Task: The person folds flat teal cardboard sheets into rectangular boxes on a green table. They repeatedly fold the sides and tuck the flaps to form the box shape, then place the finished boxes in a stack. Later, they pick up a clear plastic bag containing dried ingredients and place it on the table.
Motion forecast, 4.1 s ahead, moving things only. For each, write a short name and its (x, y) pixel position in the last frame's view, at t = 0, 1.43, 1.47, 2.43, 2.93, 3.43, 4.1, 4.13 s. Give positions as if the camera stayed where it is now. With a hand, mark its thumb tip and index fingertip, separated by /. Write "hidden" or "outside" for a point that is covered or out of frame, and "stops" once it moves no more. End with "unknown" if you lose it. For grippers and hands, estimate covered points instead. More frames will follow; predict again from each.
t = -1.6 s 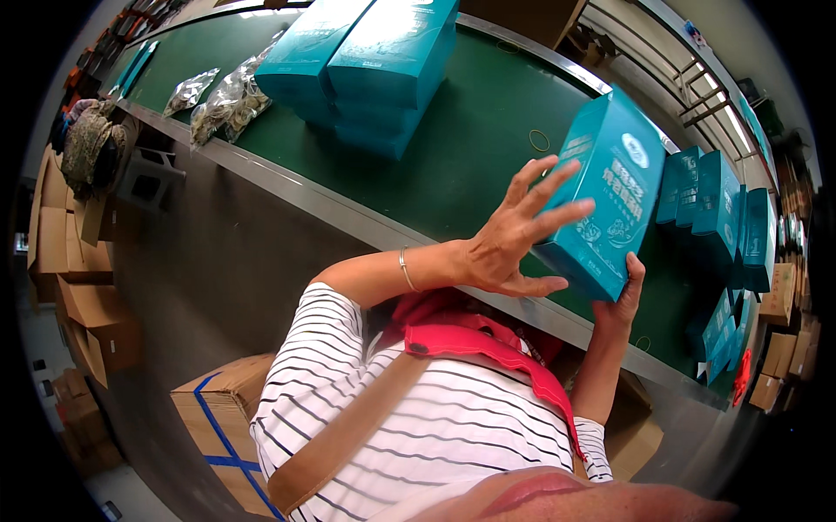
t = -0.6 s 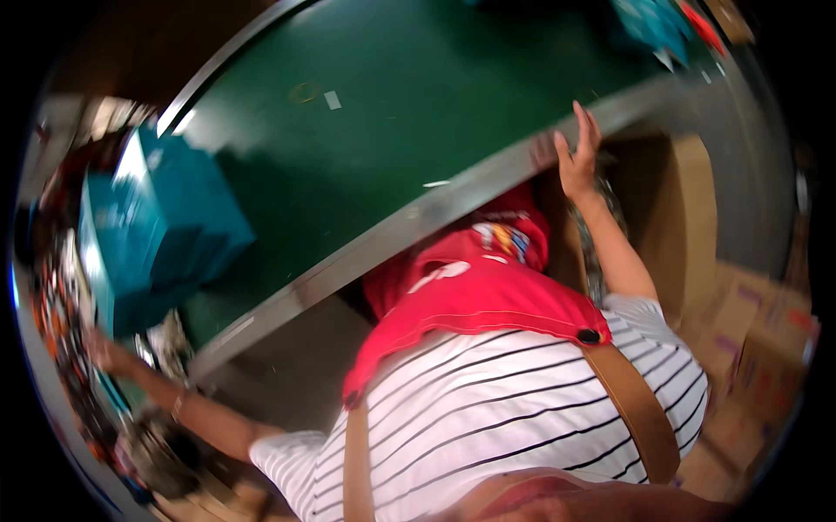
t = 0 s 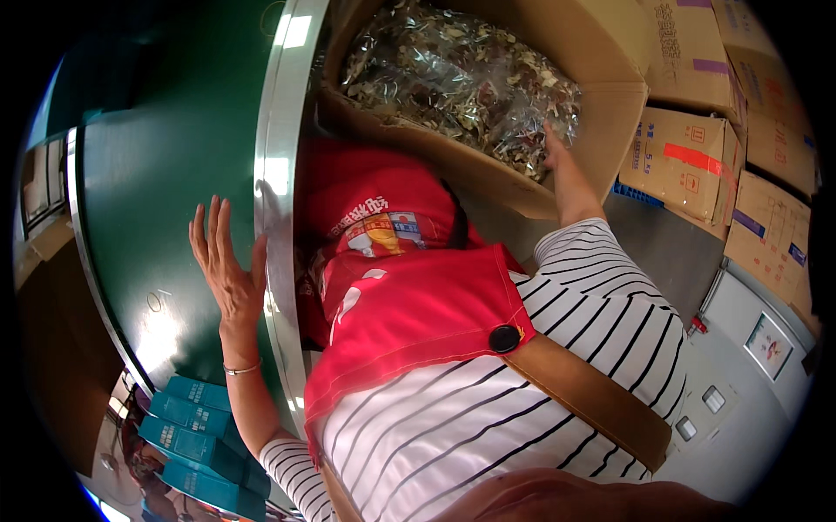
bunch of clear bags of dried ingredients: (522, 102) (516, 118) (516, 116) (519, 115) (571, 61) hidden (229, 503) (235, 498)
left hand: (252, 235)/(226, 199) (288, 166)/(257, 113) (287, 165)/(256, 113) (289, 169)/(258, 114) (288, 169)/(258, 128) (288, 308)/(253, 322) (290, 418)/(304, 439) (290, 418)/(304, 440)
right hand: (543, 118)/(532, 133) (513, 135)/(565, 126) (511, 135)/(563, 126) (556, 127)/(559, 114) (603, 94)/(607, 85) unknown

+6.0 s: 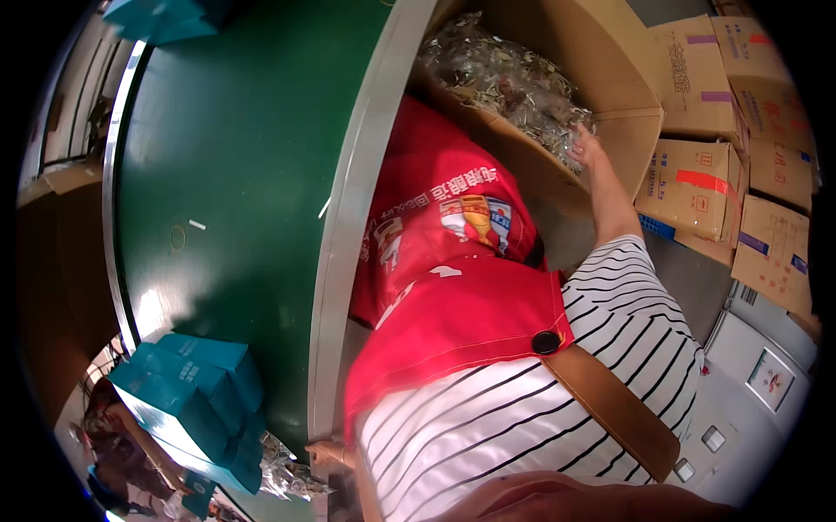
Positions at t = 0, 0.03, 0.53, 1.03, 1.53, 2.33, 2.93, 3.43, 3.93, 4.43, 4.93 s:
bunch of clear bags of dried ingredients: (542, 111) (542, 111) (554, 133) (548, 121) (554, 113) (495, 72) (480, 70) (536, 66) (543, 16) (269, 197) (252, 227)
left hand: (307, 434)/(318, 449) (309, 433)/(320, 449) (278, 384)/(277, 407) (292, 330)/(268, 340) (296, 326)/(272, 333) (301, 331)/(277, 338) (303, 334)/(281, 340) (306, 311)/(279, 319) (359, 229)/(249, 167) (200, 352)/(199, 256) (206, 259)/(210, 244)
right hand: (572, 115)/(577, 127) (570, 124)/(573, 136) (525, 121)/(526, 140) (517, 111)/(512, 117) (579, 127)/(573, 124) (476, 67)/(475, 79) (454, 76)/(452, 81) (550, 73)/(544, 70) outside (222, 180)/(216, 172) (217, 184)/(219, 174)

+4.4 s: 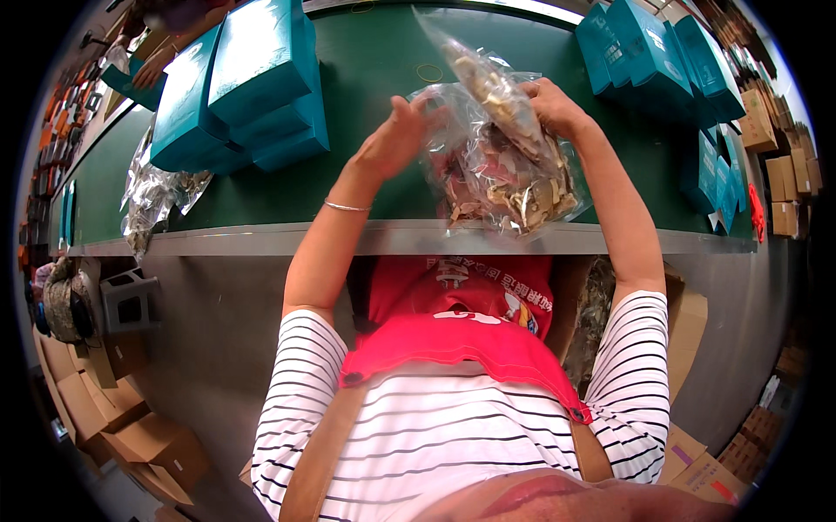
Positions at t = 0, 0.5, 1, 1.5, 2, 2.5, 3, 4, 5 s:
bunch of clear bags of dried ingredients: (496, 150) (480, 141) (502, 151) (451, 124) (112, 236) (98, 194) (127, 152) (148, 170) (148, 178)
left hand: (391, 93)/(449, 93) (441, 98)/(451, 102) (467, 115)/(484, 103) (391, 175)/(399, 95) (92, 301)/(87, 283) (73, 234)/(72, 220) (98, 155)/(92, 172) (141, 194)/(118, 170) (136, 241)/(146, 230)
right hand: (508, 110)/(504, 102) (511, 108)/(508, 106) (547, 127)/(544, 131) (661, 102)/(614, 1) (578, 85)/(574, 73) (568, 209)/(570, 194) (556, 227)/(561, 218) (563, 229)/(568, 218) (558, 222)/(563, 213)

